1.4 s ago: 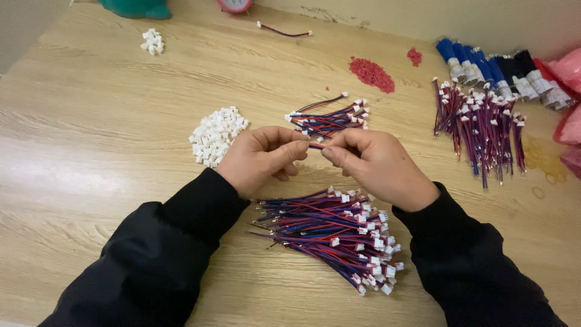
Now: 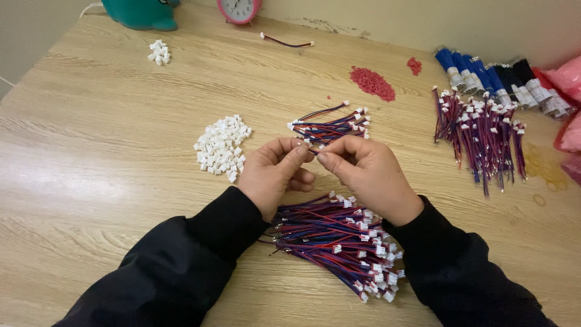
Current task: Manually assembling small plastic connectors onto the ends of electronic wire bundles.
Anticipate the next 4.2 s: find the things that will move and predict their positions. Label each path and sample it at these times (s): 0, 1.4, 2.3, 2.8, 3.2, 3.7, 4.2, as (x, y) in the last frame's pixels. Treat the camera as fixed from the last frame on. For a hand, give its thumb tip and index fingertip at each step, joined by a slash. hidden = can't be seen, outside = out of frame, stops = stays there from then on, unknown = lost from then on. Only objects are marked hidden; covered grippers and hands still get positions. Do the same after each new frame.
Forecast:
red, blue and purple wire bundle: (315, 152) (318, 162) (320, 162) (323, 162) stops
small white plastic connector: hidden hidden (288, 150) (302, 155) (305, 160) (307, 163) (309, 167)
left hand: (304, 147)/(306, 148) (259, 122)/(262, 114) (282, 153)/(282, 147) (301, 161)/(303, 150) (301, 164)/(305, 153) (302, 165)/(305, 156) (305, 169)/(308, 159)
right hand: (321, 156)/(317, 153) (320, 161)/(317, 159) (325, 165)/(318, 164) (330, 168)/(327, 172) (326, 169)/(328, 176) (328, 169)/(328, 173) (328, 165)/(333, 172)

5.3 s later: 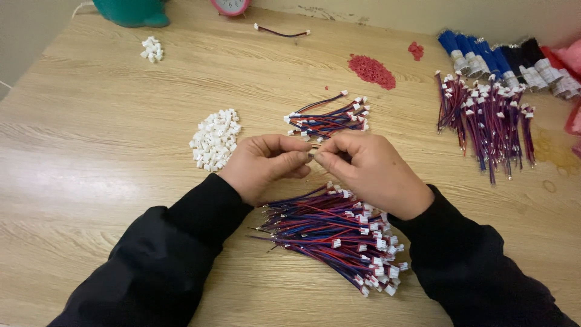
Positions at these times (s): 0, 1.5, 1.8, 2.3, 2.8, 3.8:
red, blue and purple wire bundle: (315, 155) (312, 146) (312, 146) (312, 147) (316, 131) hidden
small white plastic connector: (309, 155) (301, 147) (302, 148) (306, 148) (292, 127) hidden
left hand: (304, 158)/(306, 147) (295, 149)/(298, 140) (295, 150)/(299, 141) (300, 151)/(301, 143) (290, 132)/(296, 121) (315, 165)/(318, 168)
right hand: (318, 154)/(317, 160) (318, 150)/(322, 156) (319, 149)/(323, 158) (316, 150)/(321, 160) (317, 187)/(318, 181) (326, 164)/(318, 155)

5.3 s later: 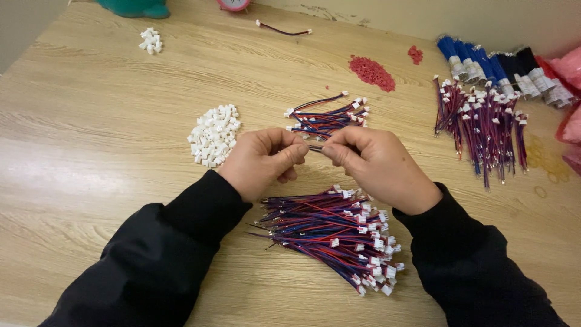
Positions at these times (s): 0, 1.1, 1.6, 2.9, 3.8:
small white plastic connector: hidden hidden (282, 140) (304, 148) (303, 150)
left hand: (305, 147)/(303, 156) (236, 170)/(243, 158) (282, 146)/(275, 148) (300, 148)/(304, 150) (299, 144)/(305, 152)
right hand: (325, 148)/(325, 156) (318, 156)/(323, 165) (317, 157)/(319, 166) (325, 156)/(333, 165) (323, 158)/(328, 160)

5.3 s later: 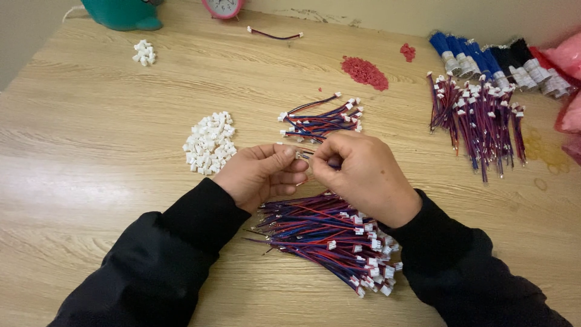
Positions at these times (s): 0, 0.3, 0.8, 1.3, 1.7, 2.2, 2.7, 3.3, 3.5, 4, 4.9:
left hand: (294, 151)/(297, 157) (295, 152)/(299, 157) (297, 154)/(299, 158) (298, 155)/(300, 155) (297, 154)/(300, 157) (286, 141)/(285, 141) (299, 154)/(301, 152) (289, 147)/(294, 143) (291, 148)/(297, 143) (293, 149)/(299, 146) (297, 152)/(301, 146)
right hand: (315, 162)/(318, 164) (314, 163)/(317, 164) (313, 164)/(317, 165) (316, 165)/(317, 167) (313, 165)/(313, 168) (313, 155)/(312, 158) (313, 155)/(312, 154) (315, 156)/(314, 157) (313, 157)/(312, 157) (312, 159)/(313, 160) (315, 158)/(316, 164)

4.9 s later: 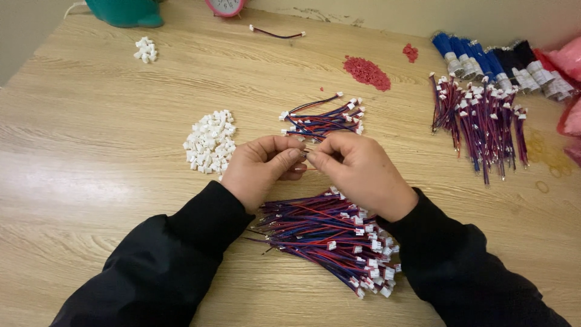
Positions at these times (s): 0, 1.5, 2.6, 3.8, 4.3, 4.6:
red, blue and purple wire bundle: (308, 154) (302, 148) (305, 149) (304, 151) (310, 142) (318, 137)
left hand: (298, 150)/(302, 145) (289, 147)/(295, 141) (291, 148)/(296, 142) (292, 151)/(298, 143) (295, 138)/(300, 139) (302, 139)/(300, 112)
right hand: (316, 156)/(317, 163) (309, 149)/(312, 159) (312, 148)/(318, 156) (307, 151)/(312, 154) (317, 148)/(317, 141) (327, 192)/(331, 184)

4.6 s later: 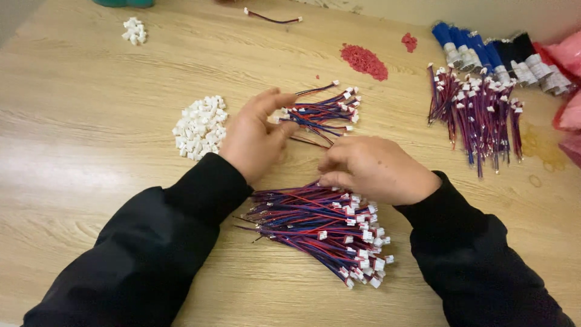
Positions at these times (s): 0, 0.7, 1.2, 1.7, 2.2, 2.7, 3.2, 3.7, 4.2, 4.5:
red, blue and purple wire bundle: hidden (314, 158) (316, 146) (315, 130) (304, 138) (305, 127) (309, 125) (306, 141) stops
left hand: (297, 127)/(296, 98) (320, 169)/(324, 159) (308, 147)/(309, 129) (284, 133)/(284, 142) (296, 142)/(299, 141) (292, 129)/(292, 126) (296, 131)/(297, 128) (214, 118)/(216, 110) (238, 144)/(233, 141) (220, 128)/(224, 124)
right hand: (321, 180)/(325, 173) (324, 160)/(322, 145) (321, 151)/(315, 135) (347, 136)/(346, 125) (307, 140)/(306, 145) (319, 125)/(314, 131) (315, 131)/(314, 119) (308, 139)/(308, 142) stops

